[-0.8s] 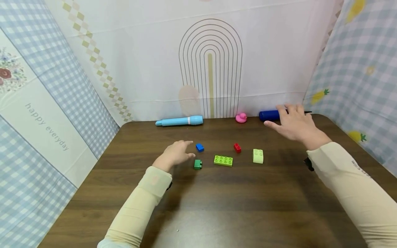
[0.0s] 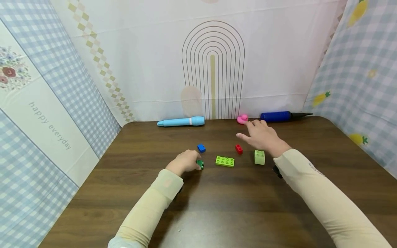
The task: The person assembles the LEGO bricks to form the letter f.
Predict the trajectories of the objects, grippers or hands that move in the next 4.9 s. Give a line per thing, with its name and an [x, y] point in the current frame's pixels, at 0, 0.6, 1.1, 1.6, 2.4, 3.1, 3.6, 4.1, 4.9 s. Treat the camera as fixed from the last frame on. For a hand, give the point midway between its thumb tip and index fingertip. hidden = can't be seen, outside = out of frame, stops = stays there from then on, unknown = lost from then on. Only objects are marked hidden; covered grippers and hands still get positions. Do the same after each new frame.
small dark green brick: [200, 165] [201, 165] [201, 165] [201, 165] [203, 165] [219, 170] [221, 174] stops
small blue brick: [202, 148] [202, 148] [201, 149] [203, 148] [212, 146] [228, 153] [224, 163] [220, 168] [220, 169]
left hand: [203, 163] [204, 167] [204, 167] [204, 167] [206, 167] [219, 170] [220, 175] stops
right hand: [241, 128] [215, 143] [206, 149] [206, 150] [215, 149] [229, 156] [226, 165] [222, 170] [222, 171]

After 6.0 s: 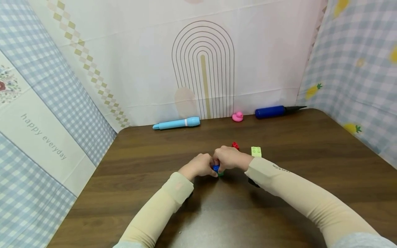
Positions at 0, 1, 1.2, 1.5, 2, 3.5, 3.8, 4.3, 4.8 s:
small blue brick: [216, 168] [218, 168] [218, 168] [218, 168] [218, 169] [218, 168] [219, 168] [225, 168] [225, 168]
flat lime green plate: [220, 160] [220, 160] [220, 160] [220, 160] [221, 160] [226, 157] [227, 158] [230, 155] [233, 153]
left hand: [217, 174] [217, 173] [216, 173] [216, 173] [217, 173] [217, 172] [218, 172] [224, 175] [226, 171]
right hand: [220, 170] [227, 154] [228, 152] [229, 153] [224, 160] [230, 158] [230, 158] [232, 157] [234, 156]

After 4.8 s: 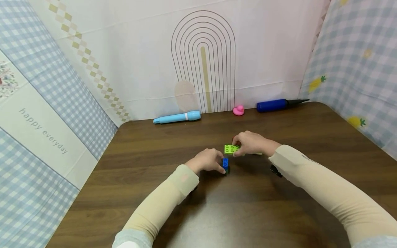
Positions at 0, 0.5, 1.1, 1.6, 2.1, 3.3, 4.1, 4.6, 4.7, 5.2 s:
flat lime green plate: [232, 149] [229, 155] [227, 160] stops
right hand: [234, 151] [232, 157] [229, 162] [228, 163] [228, 163] [235, 143] [239, 138] [238, 139] [238, 139] [235, 140]

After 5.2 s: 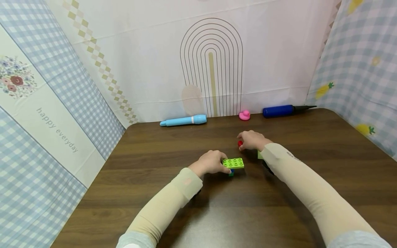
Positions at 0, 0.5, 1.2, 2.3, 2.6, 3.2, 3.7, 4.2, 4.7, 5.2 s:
pale green curved brick: [261, 155] [261, 155] [261, 155] [261, 155] [261, 155] [264, 154] [264, 153] [259, 149] [249, 148] [240, 150]
right hand: [240, 144] [242, 148] [244, 147] [250, 145] [256, 148] [261, 151] [261, 150] [258, 150] [248, 149] [240, 151]

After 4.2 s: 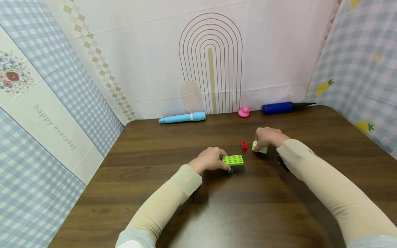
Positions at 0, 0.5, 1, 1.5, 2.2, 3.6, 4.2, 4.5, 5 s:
pale green curved brick: [259, 147] [249, 146] [240, 147] [235, 151] [234, 156] stops
right hand: [258, 147] [247, 146] [239, 149] [235, 153] [233, 158] stops

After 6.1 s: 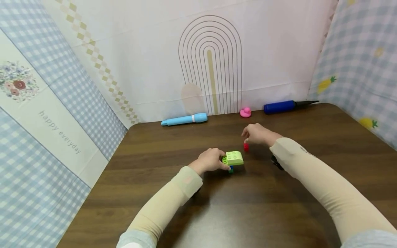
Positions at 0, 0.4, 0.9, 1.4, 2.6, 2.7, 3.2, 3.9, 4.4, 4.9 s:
small red brick: [246, 147] [246, 145] [238, 139] [231, 145] [229, 152] stops
right hand: [244, 140] [247, 148] [239, 142] [231, 148] [230, 156] [230, 156] [230, 156] [230, 156] [233, 153] [240, 158]

